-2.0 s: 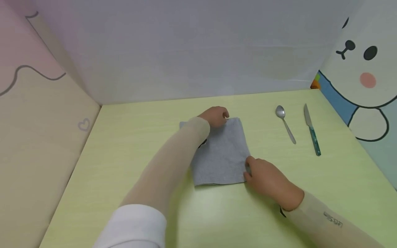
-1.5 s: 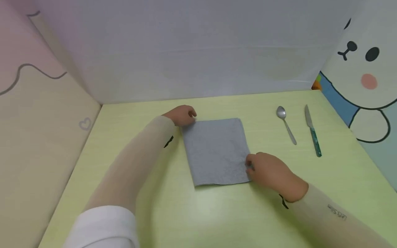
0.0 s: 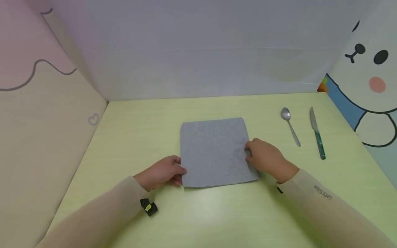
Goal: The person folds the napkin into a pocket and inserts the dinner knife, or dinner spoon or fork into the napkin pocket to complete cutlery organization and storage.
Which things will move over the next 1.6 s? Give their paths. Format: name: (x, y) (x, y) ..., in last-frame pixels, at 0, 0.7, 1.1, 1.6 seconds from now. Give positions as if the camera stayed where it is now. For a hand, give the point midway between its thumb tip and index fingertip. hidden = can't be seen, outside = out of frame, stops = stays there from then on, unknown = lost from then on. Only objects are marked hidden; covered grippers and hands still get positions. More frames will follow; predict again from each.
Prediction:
left hand: (185, 167) (185, 127) (185, 127) unknown
right hand: (246, 154) (245, 133) (238, 121) unknown

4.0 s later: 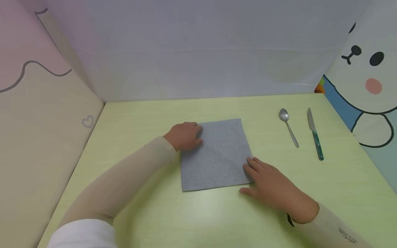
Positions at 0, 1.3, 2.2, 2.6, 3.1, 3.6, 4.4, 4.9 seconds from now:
left hand: (198, 137) (181, 152) (179, 179) (186, 194) (190, 197) (189, 180) stops
right hand: (241, 179) (250, 173) (241, 143) (237, 134) (232, 135) unknown

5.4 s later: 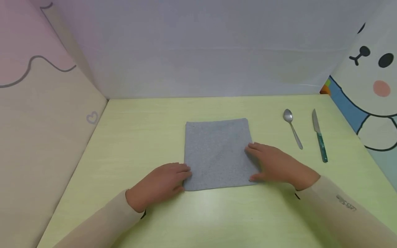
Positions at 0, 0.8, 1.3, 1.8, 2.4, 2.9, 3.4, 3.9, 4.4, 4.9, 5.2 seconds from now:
gray cloth napkin: (220, 153) (220, 153) (220, 154) (218, 156) (218, 151) (218, 147) (218, 143) (218, 139) stops
left hand: (185, 181) (182, 184) (182, 185) (180, 187) (183, 174) (185, 154) (183, 149) (183, 143) (181, 138) (183, 142) (185, 142)
right hand: (248, 163) (256, 178) (256, 179) (255, 181) (255, 173) (252, 158) (248, 145) stops

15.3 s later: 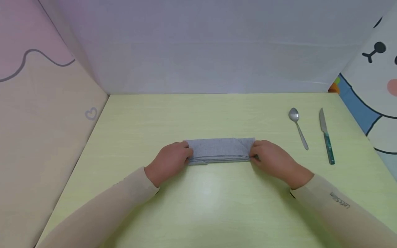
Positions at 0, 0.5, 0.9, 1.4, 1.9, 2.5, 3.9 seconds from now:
left hand: (185, 160) (184, 160) (184, 161) (193, 167) (194, 162) (191, 161) (185, 161)
right hand: (251, 161) (237, 155) (203, 159) (202, 157) (201, 151) (197, 148) (193, 153)

